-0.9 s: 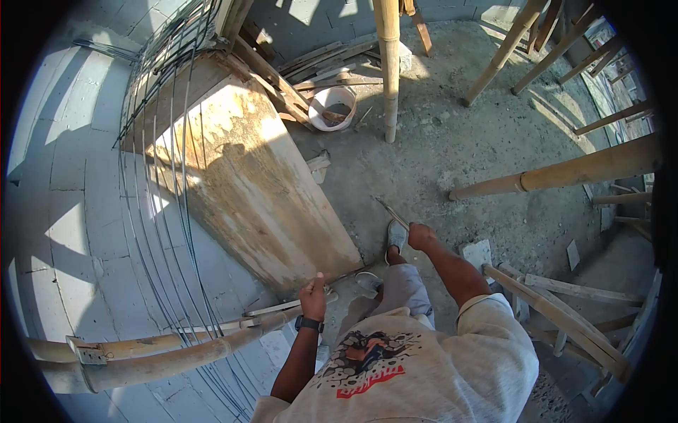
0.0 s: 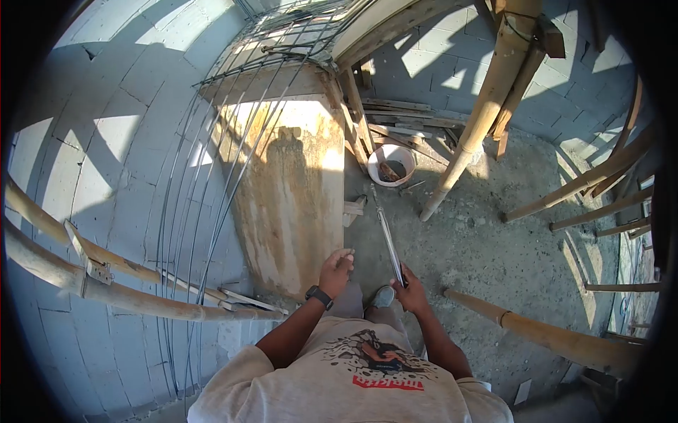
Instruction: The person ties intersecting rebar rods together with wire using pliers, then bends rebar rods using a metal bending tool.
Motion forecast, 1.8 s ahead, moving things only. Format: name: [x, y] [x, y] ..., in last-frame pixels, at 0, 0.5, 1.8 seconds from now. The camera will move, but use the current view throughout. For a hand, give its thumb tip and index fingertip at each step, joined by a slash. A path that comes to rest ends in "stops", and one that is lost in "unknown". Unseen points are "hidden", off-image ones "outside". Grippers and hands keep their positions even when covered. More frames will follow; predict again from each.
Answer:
metal rebar bending tool: [388, 237] [341, 150] [245, 96]
left hand: [349, 256]/[351, 252] [233, 153]/[232, 150] [243, 153]/[246, 152]
right hand: [394, 279]/[400, 264] [368, 198]/[374, 181] [272, 100]/[274, 91]

